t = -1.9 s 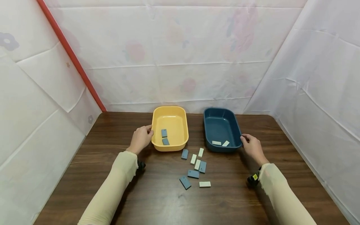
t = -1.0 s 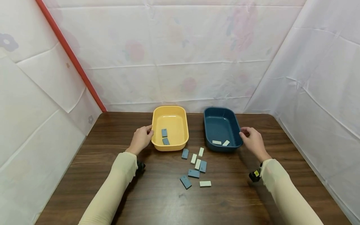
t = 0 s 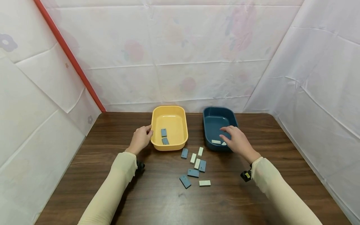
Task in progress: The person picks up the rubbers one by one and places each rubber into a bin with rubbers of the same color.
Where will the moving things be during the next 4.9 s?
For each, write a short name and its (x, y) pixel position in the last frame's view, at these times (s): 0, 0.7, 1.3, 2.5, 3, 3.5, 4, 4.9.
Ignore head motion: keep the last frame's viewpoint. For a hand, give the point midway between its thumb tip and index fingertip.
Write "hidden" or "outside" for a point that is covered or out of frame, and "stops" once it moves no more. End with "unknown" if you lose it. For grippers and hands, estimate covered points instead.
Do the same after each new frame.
white rectangular rubber: (193, 158) (193, 158) (193, 158) (193, 161) (193, 160) (198, 151) (204, 138) (214, 135)
right hand: (216, 134) (198, 145) (190, 157) (186, 164) (186, 163) (191, 153) (198, 140) (208, 136)

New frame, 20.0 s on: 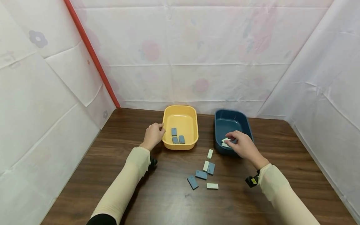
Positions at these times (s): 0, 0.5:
right hand: (221, 140) (210, 147)

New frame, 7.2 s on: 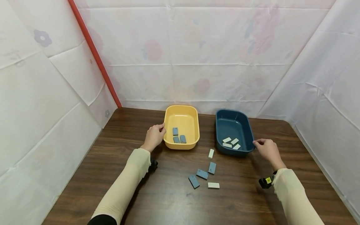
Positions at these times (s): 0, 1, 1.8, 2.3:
left hand: (160, 126) (160, 125) (160, 125) (168, 127)

